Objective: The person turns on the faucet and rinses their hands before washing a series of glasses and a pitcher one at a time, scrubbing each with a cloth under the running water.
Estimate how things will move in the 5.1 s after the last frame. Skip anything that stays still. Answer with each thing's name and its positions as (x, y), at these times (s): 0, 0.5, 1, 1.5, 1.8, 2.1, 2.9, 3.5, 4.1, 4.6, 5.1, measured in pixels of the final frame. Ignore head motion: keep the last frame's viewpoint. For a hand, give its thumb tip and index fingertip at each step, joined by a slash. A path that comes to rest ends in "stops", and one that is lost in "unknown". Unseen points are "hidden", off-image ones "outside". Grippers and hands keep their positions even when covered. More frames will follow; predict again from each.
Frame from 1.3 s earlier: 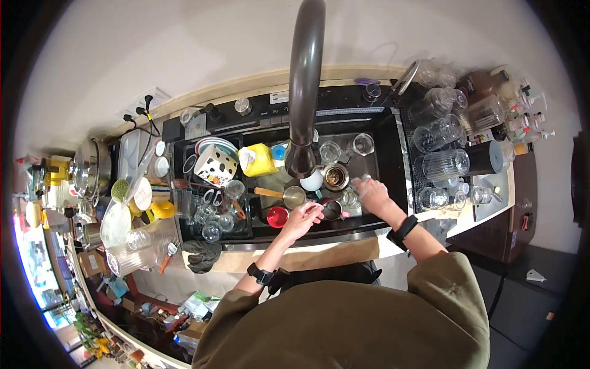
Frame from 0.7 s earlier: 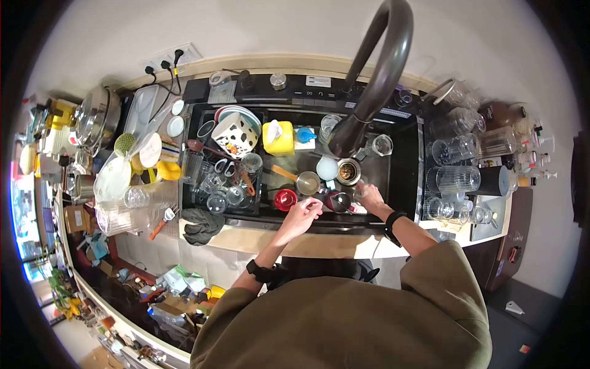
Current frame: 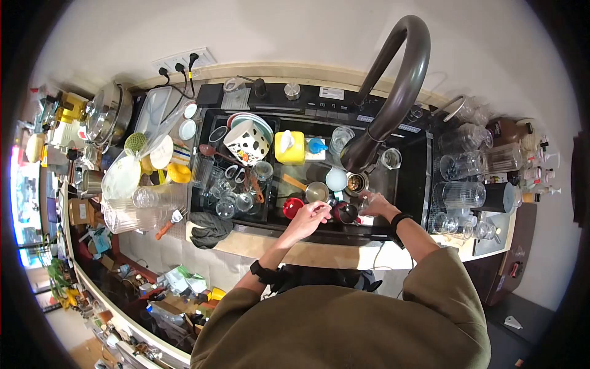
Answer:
tall clear drinking glass: (363, 202) (376, 199) (372, 205) (368, 213) (369, 212) (367, 215) (366, 208) (365, 199) (381, 210) (374, 208) (369, 208)
left hand: (328, 210)/(329, 209) (344, 204)/(340, 203) (362, 181)/(364, 189) (368, 194)/(364, 199) (370, 194)/(368, 195) (372, 200)/(367, 200) (365, 189)/(366, 192) (357, 178)/(362, 184) (387, 215)/(389, 202) (377, 223)/(373, 201) (372, 225)/(372, 207)
right hand: (361, 215)/(364, 198) (375, 195)/(380, 188) (375, 212)/(383, 199) (365, 225)/(362, 214) (367, 223)/(362, 215) (367, 221)/(363, 216) (372, 207)/(367, 201) (390, 206)/(376, 202) (388, 194)/(381, 190) (371, 197)/(373, 198) (366, 195)/(368, 197)

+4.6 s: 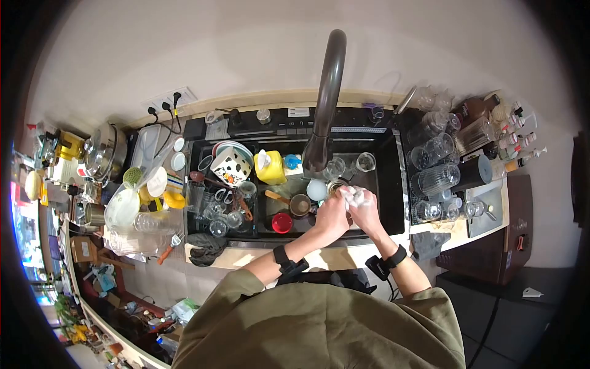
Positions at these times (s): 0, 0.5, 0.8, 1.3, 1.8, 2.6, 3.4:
left hand: (353, 218)/(346, 199) (350, 221)/(347, 204) (347, 220)/(341, 197) (335, 189)/(336, 187) (342, 184)/(340, 182) (358, 225)/(359, 201) (358, 207)/(362, 208)
right hand: (343, 195)/(345, 196) (338, 194)/(341, 195) (343, 191)/(343, 193) (333, 212)/(333, 204) (337, 209)/(335, 200) (349, 200)/(341, 199) (359, 192)/(359, 193)

